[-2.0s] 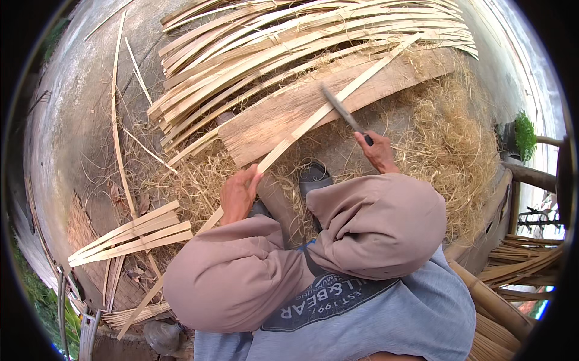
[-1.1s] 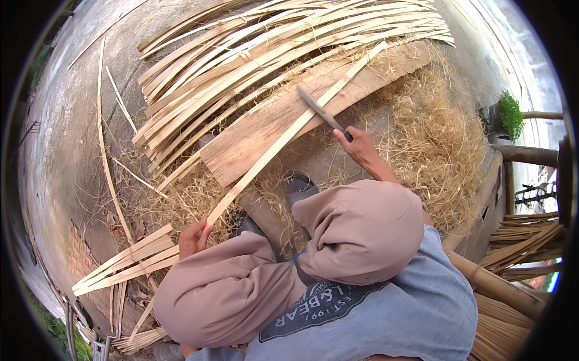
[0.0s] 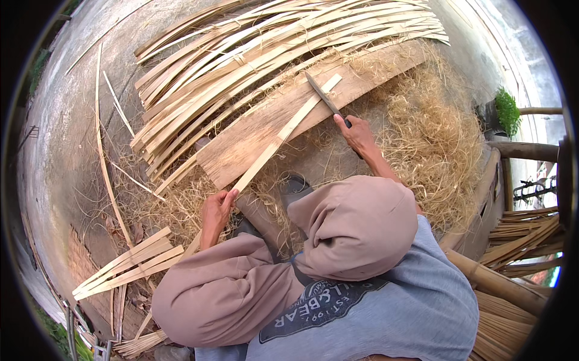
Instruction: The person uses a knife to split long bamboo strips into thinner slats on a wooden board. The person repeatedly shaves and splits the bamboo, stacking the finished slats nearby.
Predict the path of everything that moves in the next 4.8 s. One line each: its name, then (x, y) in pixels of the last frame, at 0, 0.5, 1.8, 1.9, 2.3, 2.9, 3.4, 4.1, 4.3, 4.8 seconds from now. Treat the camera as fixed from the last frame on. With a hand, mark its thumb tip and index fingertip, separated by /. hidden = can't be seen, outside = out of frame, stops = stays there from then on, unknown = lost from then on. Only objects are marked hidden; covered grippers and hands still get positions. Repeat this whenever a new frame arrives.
black-handled knife: (331, 106) (351, 99) (377, 94) (348, 95) (343, 100) (294, 135) (373, 88) (271, 175) (333, 109) (312, 114)
wide pale bamboo strip: (252, 173) (252, 178) (265, 163) (263, 161) (263, 158) (257, 163) (250, 175) (263, 157) (257, 165) (240, 185)
left hand: (233, 193)/(230, 210) (234, 197)/(231, 212) (239, 189)/(238, 186) (240, 187)/(240, 187) (237, 184)/(240, 189) (234, 190)/(236, 199) (227, 202)/(228, 214) (235, 196)/(231, 192) (233, 198)/(230, 196) (209, 225)/(207, 221)
right hand: (334, 123)/(347, 135) (347, 110)/(359, 126) (366, 100)/(371, 118) (348, 107)/(355, 125) (341, 114)/(351, 128) (316, 136)/(333, 143) (364, 93)/(373, 111) (295, 174)/(313, 175) (329, 130)/(341, 143) (338, 118)/(352, 130)

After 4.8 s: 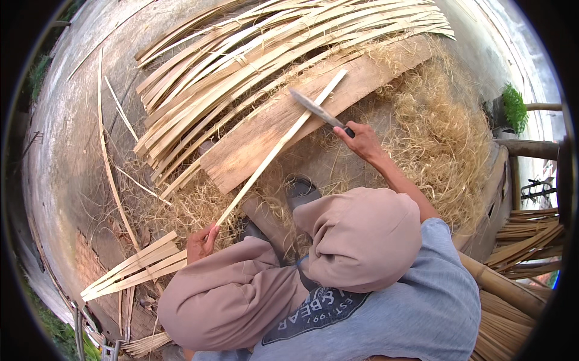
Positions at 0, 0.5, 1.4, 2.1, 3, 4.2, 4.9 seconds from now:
black-handled knife: (322, 114) (315, 128) (368, 103) (358, 101) (360, 108) (331, 127) (370, 105)
wide pale bamboo strip: (248, 186) (244, 187) (249, 186) (260, 167) (268, 169) (255, 193) (254, 197)
left hand: (216, 226)/(214, 222) (207, 234)/(202, 228) (205, 233)/(204, 230) (236, 204)/(227, 198) (253, 197)/(244, 190) (232, 229)/(226, 224) (231, 232)/(224, 225)
right hand: (348, 118)/(362, 131) (335, 137)/(350, 147) (370, 117)/(375, 133) (365, 116)/(375, 133) (357, 123)/(366, 139) (351, 137)/(366, 145) (369, 125)/(382, 135)

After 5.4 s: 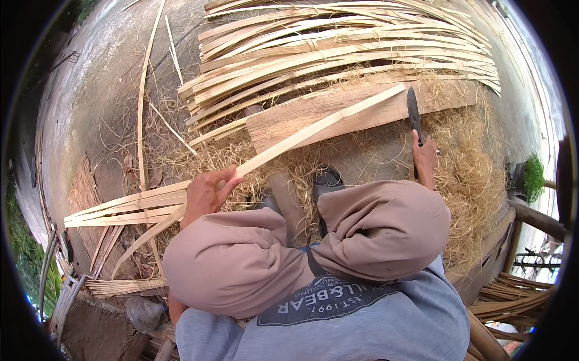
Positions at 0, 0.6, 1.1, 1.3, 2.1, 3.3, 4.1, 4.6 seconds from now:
wide pale bamboo strip: (252, 164) (165, 188) (174, 176) (179, 172) (189, 178) (136, 232) (148, 221) (148, 221)
left hand: (238, 182)/(230, 172) (130, 194)/(141, 193) (192, 165)/(207, 157) (214, 169)/(229, 177) (240, 165)/(248, 164) (155, 217)/(158, 215) (222, 102)/(218, 99) (227, 121)/(222, 112)
right hand: (409, 131)/(423, 135) (289, 143)/(304, 140) (267, 152)/(279, 151) (271, 152)/(282, 152) (273, 159)/(283, 162) (270, 155)/(272, 158) (406, 146)/(420, 135) (408, 145)/(418, 134)

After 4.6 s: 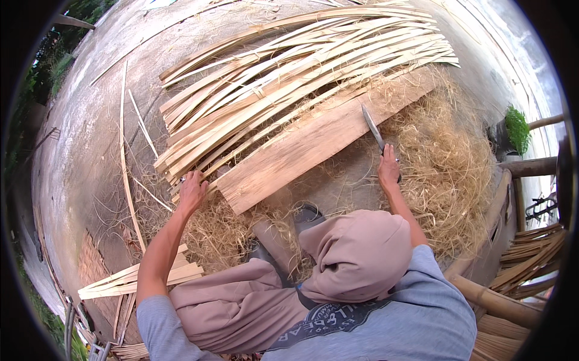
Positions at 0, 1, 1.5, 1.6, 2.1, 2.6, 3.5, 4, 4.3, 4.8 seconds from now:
black-handled knife: (380, 141) (422, 169) (343, 144) (305, 168) (351, 153) (314, 180) (375, 131) (352, 142) (328, 157) (316, 164)
narrow long bamboo strip: (280, 112) (302, 111) (330, 131) (329, 133) (331, 135) (322, 144) (315, 153) (311, 151) (307, 156) (305, 158)
left hand: (206, 181)/(200, 173) (214, 199)/(210, 184) (249, 228)/(244, 220) (252, 225)/(250, 220) (244, 232)/(241, 244) (225, 256)/(224, 262) (226, 259)/(226, 261) (232, 253)/(232, 254) (233, 255)/(232, 254) (226, 272)/(226, 271)
right hand: (381, 157)/(389, 143) (413, 172)/(417, 169) (340, 154)/(353, 159) (324, 179)/(337, 183) (347, 172)/(358, 178) (342, 173)/(356, 174) (378, 139)/(385, 151) (347, 167)/(357, 171) (336, 179)/(349, 182) (340, 164)/(354, 166)

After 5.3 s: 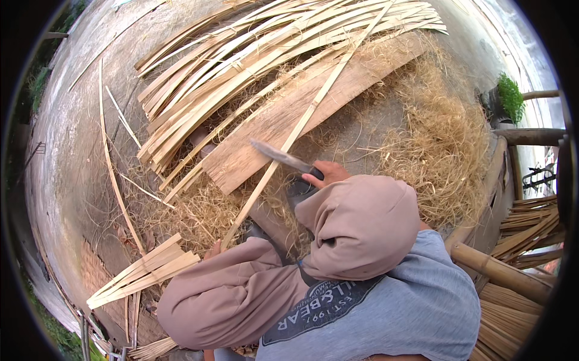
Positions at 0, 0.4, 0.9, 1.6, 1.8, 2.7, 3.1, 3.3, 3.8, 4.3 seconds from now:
black-handled knife: (288, 160) (299, 138) (335, 100) (364, 95) (333, 106) (329, 121) (392, 89) (300, 143) (373, 99) (348, 126)
narrow long bamboo strip: (299, 128) (299, 118) (296, 127) (300, 117) (301, 116) (318, 107) (327, 102) (321, 106) (317, 106) (314, 108)
left hand: (224, 264)/(223, 262) (221, 267)/(219, 264) (213, 271)/(210, 268) (206, 231)/(205, 234) (217, 218)/(218, 229) (248, 197)/(243, 208) (249, 194)/(245, 207) (244, 193)/(248, 209) (238, 194)/(242, 209) (233, 198)/(235, 212)
right hand: (311, 164)/(323, 165) (323, 148)/(336, 148) (350, 115)/(362, 120) (362, 106)/(373, 118) (337, 121)/(349, 132) (341, 143)/(353, 148) (380, 98)/(384, 115) (319, 156)/(331, 157) (377, 104)/(374, 115) (343, 133)/(345, 150)

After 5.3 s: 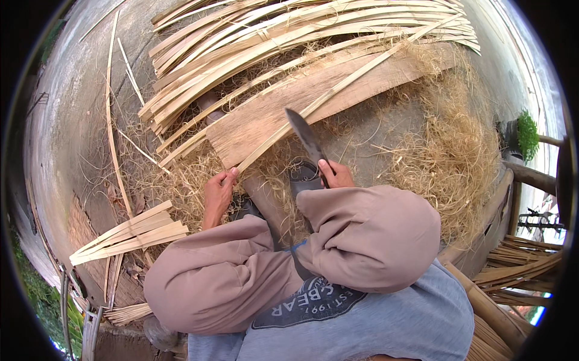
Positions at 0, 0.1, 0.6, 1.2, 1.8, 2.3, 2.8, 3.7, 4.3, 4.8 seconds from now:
black-handled knife: (311, 146) (338, 131) (257, 163) (297, 129) (253, 197) (290, 132) (275, 153) (299, 128) (284, 134) (260, 199)
narrow long bamboo strip: (333, 91) (323, 99) (335, 89) (356, 75) (355, 68) (352, 72) (352, 72) (349, 73) (348, 66) (350, 71)
left hand: (231, 170)/(231, 184) (217, 171)/(215, 182) (320, 103)/(309, 99) (357, 77)/(353, 78) (356, 70)/(354, 69) (351, 70)/(348, 75) (354, 77)/(346, 76) (353, 77)/(345, 75) (351, 67)/(349, 65) (351, 72)/(348, 68)
right hand: (323, 163)/(325, 174) (336, 148)/(330, 161) (294, 184)/(299, 187) (300, 167)/(300, 158) (291, 172)/(292, 169) (301, 160)/(301, 156) (299, 173)/(303, 162) (301, 177)/(301, 176) (303, 169)/(305, 166) (298, 185)/(300, 176)

